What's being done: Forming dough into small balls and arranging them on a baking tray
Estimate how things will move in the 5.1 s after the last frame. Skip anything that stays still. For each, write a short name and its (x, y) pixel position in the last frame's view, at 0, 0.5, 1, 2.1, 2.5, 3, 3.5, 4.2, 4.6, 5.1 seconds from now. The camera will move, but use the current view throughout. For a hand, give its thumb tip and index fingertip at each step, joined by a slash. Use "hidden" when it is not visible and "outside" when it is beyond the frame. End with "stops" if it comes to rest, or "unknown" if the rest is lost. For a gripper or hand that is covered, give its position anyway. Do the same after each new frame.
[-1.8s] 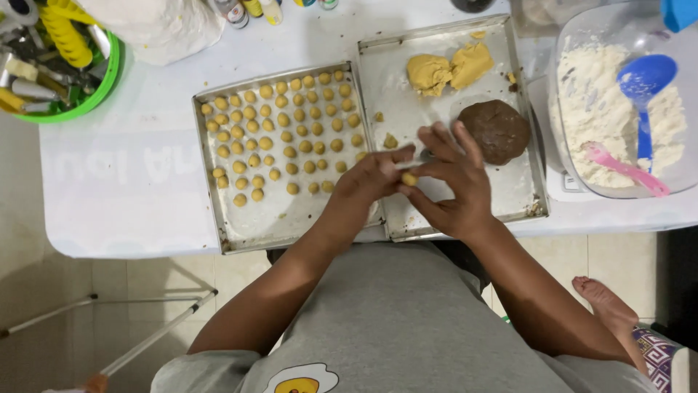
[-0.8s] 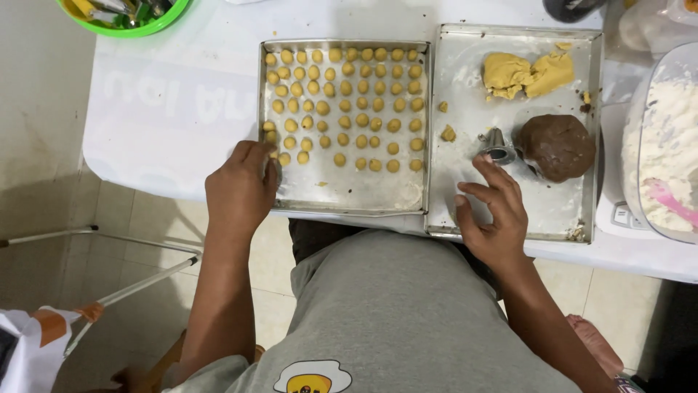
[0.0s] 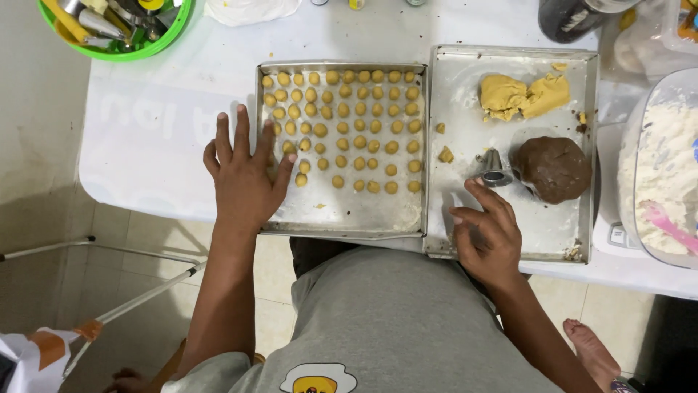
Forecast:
crumbly yellow dough lump: (503, 96) (503, 96) (503, 96) (503, 96) (503, 96) (503, 96) (503, 96) (472, 103) (479, 85) (478, 93)
small yellow dough piece: (445, 155) (445, 155) (445, 155) (462, 206) (468, 224) (476, 219) stops
left hand: (293, 155)/(269, 125) (292, 139)/(265, 107) (342, 136)/(323, 89) (359, 158)/(358, 138) (365, 159)/(368, 143) (360, 155)/(363, 142) (360, 155)/(361, 142) (353, 152)/(354, 141) stops
right hand: (461, 216)/(451, 212) (463, 214)/(453, 210) (464, 216)/(455, 214) (439, 162)/(434, 162) (476, 230)/(472, 211) (510, 194)/(515, 175) (503, 120)/(527, 72) (481, 75)/(490, 63) (485, 111)/(491, 62) (477, 119)/(486, 67)

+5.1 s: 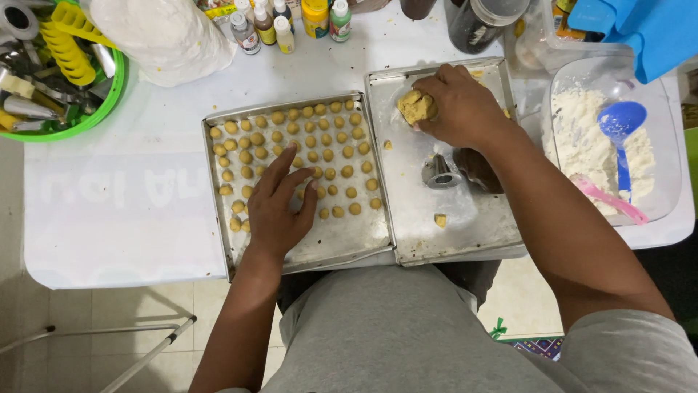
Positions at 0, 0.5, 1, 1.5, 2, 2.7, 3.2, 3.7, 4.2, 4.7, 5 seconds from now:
metal piping nozzle: (440, 172) (440, 172) (440, 172) (440, 172) (438, 176) (437, 180) (418, 189) (451, 180) (455, 185) (472, 181) (471, 179)
crumbly yellow dough lump: (416, 107) (417, 102) (420, 102) (436, 107) stops
yellow dough chunk: hidden hidden hidden (467, 76) (404, 189) (416, 199) (407, 195) (415, 197) (426, 195) (427, 178) (428, 178)
left hand: (312, 180)/(311, 170) (312, 180)/(311, 171) (313, 182)/(313, 174) (316, 182)/(314, 175) (329, 188)/(331, 175) (407, 204)/(418, 189) (398, 202)/(399, 184) (409, 199)/(409, 186) (427, 205)/(421, 195) (429, 190)/(411, 176) (417, 197)/(410, 180)
right hand: (420, 129)/(417, 84) (424, 117)/(427, 87) (422, 120)/(424, 95) (448, 81)/(459, 62) (432, 194)/(420, 176) (452, 191)/(447, 176) (431, 198)/(424, 200) (463, 192)/(461, 186) (468, 197)/(468, 192) (483, 191)/(485, 189) (482, 190)/(485, 186)

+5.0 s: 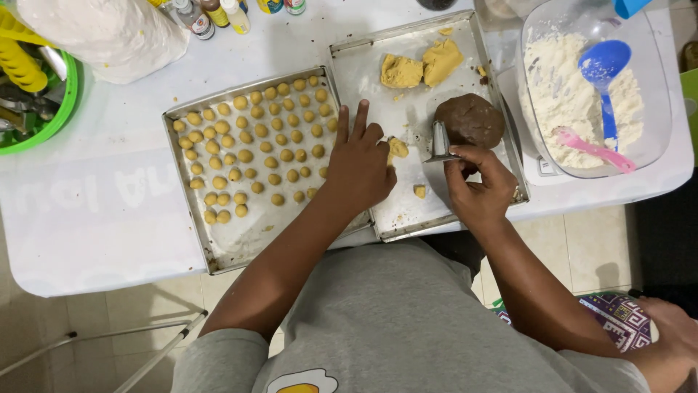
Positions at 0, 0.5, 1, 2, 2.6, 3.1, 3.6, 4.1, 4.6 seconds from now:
metal piping nozzle: (440, 143) (413, 134) (435, 134) (424, 121) (411, 135) (441, 155) (422, 147) stops
left hand: (390, 169)/(382, 152) (370, 164)/(369, 153) (385, 159)/(406, 138) (380, 162)/(386, 133) (374, 161)/(380, 140) (395, 179)/(391, 160) (369, 168)/(368, 150) (315, 163)/(350, 159) (325, 141)/(368, 137)
right hand: (451, 153)/(452, 149) (423, 142)/(424, 147) (447, 145)/(444, 139) (434, 135)/(433, 129) (422, 148)/(416, 144) (451, 165)/(451, 161) (407, 178)/(392, 175) (408, 180)/(399, 162) (352, 191)/(343, 177)

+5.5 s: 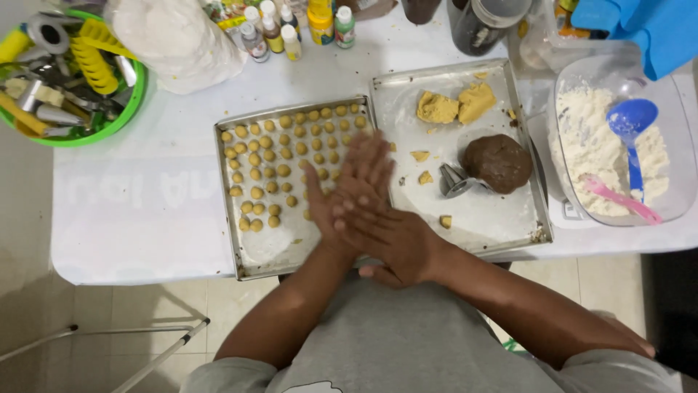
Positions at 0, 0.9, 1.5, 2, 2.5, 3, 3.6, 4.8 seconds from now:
small yellow dough ball: hidden hidden hidden (380, 182) (390, 194) (259, 227) (293, 227) (293, 227)
small yellow dough ball: (420, 155) (420, 155) (420, 155) (420, 155) (420, 155) (420, 155) (420, 155) (452, 165)
left hand: (307, 163)/(360, 130) (293, 198)/(352, 148) (298, 185)/(362, 141) (308, 154)/(365, 117) (382, 176)/(399, 171) (264, 234)/(258, 220) (266, 208)/(257, 199) (448, 170)/(454, 153)
right hand: (352, 274)/(336, 230) (404, 284)/(379, 251) (397, 250)/(375, 219) (394, 196)/(379, 164) (391, 194)/(389, 184) (391, 216)/(386, 214) (456, 199)/(445, 197) (474, 180)/(468, 163)

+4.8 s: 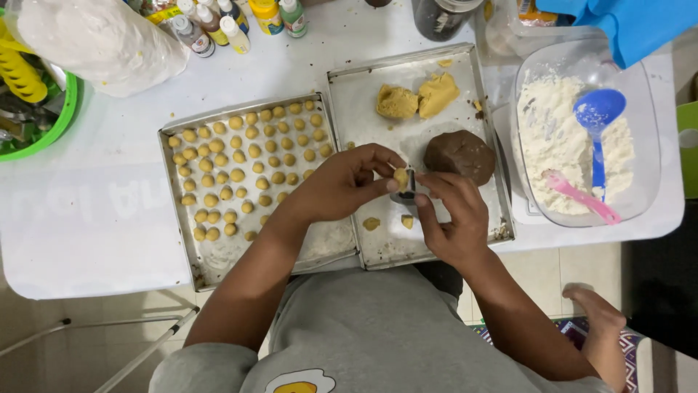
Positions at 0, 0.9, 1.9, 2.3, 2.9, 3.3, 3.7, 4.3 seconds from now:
metal piping nozzle: (407, 187) (407, 180) (393, 190) (410, 182) (414, 188) stops
small yellow dough ball: (400, 177) (378, 198) (371, 201) (379, 199) (374, 201) (371, 203) (367, 205) (358, 204)
left hand: (395, 183)/(403, 164) (371, 207)/(368, 199) (355, 206)/(351, 199) (374, 209)/(365, 202) (373, 206)/(372, 203) (375, 202)/(373, 199) (371, 189)/(371, 192) (361, 179)/(357, 185)
right hand: (424, 192)/(416, 175) (411, 196)/(416, 178) (400, 202)/(395, 199) (419, 194)/(415, 188) (428, 199)/(419, 186) (415, 209)/(402, 196) (379, 205)/(376, 199) (383, 202)/(380, 192)

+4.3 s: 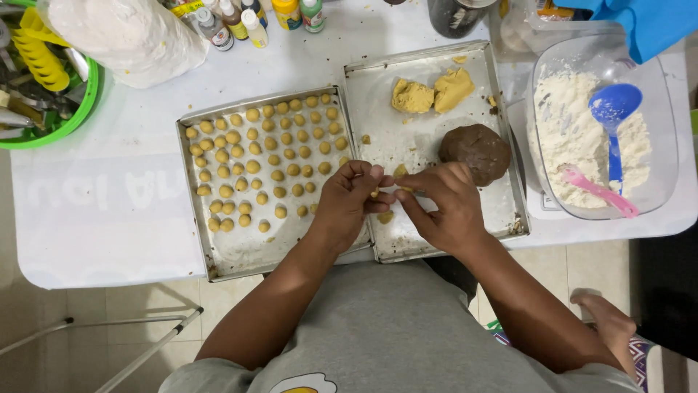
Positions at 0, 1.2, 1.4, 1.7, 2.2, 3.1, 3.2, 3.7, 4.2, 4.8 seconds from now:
small yellow dough ball: (374, 193) (390, 214) (383, 215) hidden hidden (335, 202) (322, 215) hidden hidden (241, 249)
left hand: (377, 168)/(372, 175) (377, 195)/(407, 181) (354, 177)/(406, 171) (300, 158)/(372, 132) (285, 155)/(349, 126) (261, 166)/(328, 132) (256, 163)/(322, 126) (361, 204)/(376, 194) (254, 223)/(257, 232) (236, 266)/(233, 246)
right hand: (400, 190)/(398, 179) (401, 191)/(399, 182) (384, 199)/(378, 188) (345, 226)/(340, 207) (343, 278)/(317, 242) (356, 226)/(336, 194) (342, 255)/(323, 222) (352, 211)/(346, 195) (403, 212)/(395, 200) (401, 218)/(394, 213)

